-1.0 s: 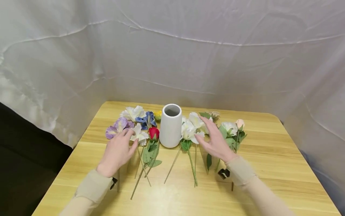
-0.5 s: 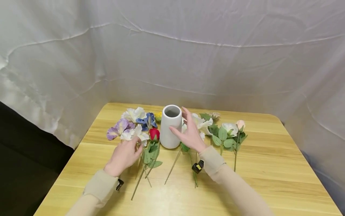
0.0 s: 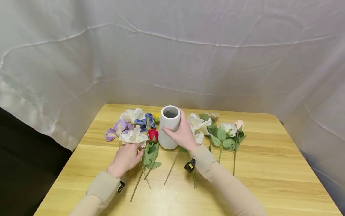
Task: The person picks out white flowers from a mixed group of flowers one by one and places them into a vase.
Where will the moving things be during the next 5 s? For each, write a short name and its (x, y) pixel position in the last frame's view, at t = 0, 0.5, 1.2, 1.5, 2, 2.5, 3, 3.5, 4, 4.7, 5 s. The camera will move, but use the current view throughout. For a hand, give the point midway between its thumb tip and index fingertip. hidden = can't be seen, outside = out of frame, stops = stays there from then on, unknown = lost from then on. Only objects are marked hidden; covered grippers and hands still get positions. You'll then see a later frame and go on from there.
white artificial iris: (134, 137) (134, 134) (139, 119) (140, 105) (129, 74) (145, 70) (168, 84) (186, 95) (181, 103) stops
left hand: (143, 152) (140, 152) (141, 135) (143, 123) (139, 95) (152, 88) (170, 100) (177, 107) (171, 109) (154, 111) (142, 111)

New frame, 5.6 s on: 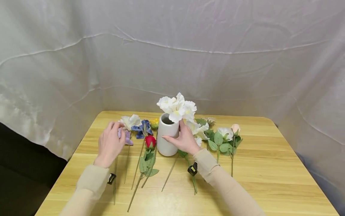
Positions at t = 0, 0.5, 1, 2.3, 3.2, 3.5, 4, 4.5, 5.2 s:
white artificial iris: (130, 122) (130, 122) (130, 122) (130, 121) (129, 120) (128, 119) (125, 113) (126, 97) (138, 68)
left hand: (125, 129) (130, 137) (133, 144) (135, 146) (135, 139) (134, 137) (133, 134) (136, 126) (146, 106)

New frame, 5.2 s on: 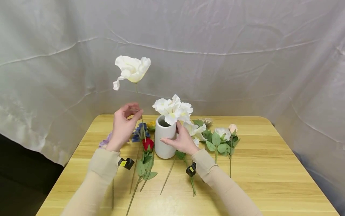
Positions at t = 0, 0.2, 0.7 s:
white artificial iris: (132, 70) (127, 60) (118, 52)
left hand: (142, 108) (143, 101) (145, 92)

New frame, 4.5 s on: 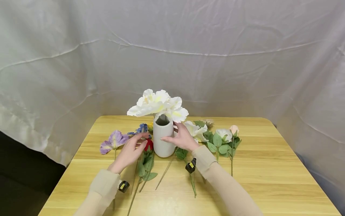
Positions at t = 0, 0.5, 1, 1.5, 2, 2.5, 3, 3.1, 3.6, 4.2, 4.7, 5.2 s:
white artificial iris: (197, 143) (197, 143) (197, 143) (197, 143) (197, 143) (185, 141) (186, 140) (186, 140) (187, 140) (191, 132) (202, 113) (208, 85)
left hand: (149, 138) (147, 141) (145, 142) (153, 135) (161, 128) stops
right hand: (166, 129) (171, 126) (189, 142) (176, 163) (172, 165) (168, 164) (177, 160) (177, 159) (177, 157) (181, 154) (190, 135) (189, 111)

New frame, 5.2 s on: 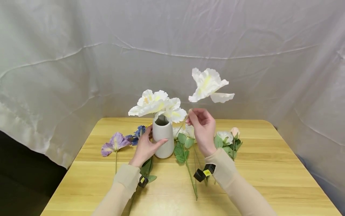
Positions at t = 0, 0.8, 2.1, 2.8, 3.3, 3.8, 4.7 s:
white artificial iris: (209, 86) (199, 84) (183, 106) (179, 115) stops
right hand: (190, 112) (183, 108) (173, 114) (174, 124) (178, 133) (187, 139) (206, 152)

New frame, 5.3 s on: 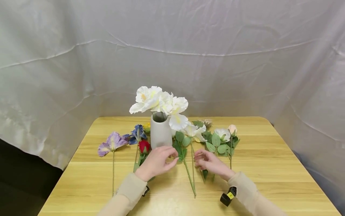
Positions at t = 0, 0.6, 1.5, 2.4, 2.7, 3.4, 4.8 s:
white artificial iris: (194, 131) (194, 131) (195, 131) (196, 129) (199, 123) (201, 105) (216, 69)
left hand: (178, 159) (181, 163) (182, 164) (182, 168) (180, 165) (167, 153) (160, 131)
right hand: (196, 159) (192, 157) (195, 150) (193, 151) (194, 148) (193, 133) (191, 102)

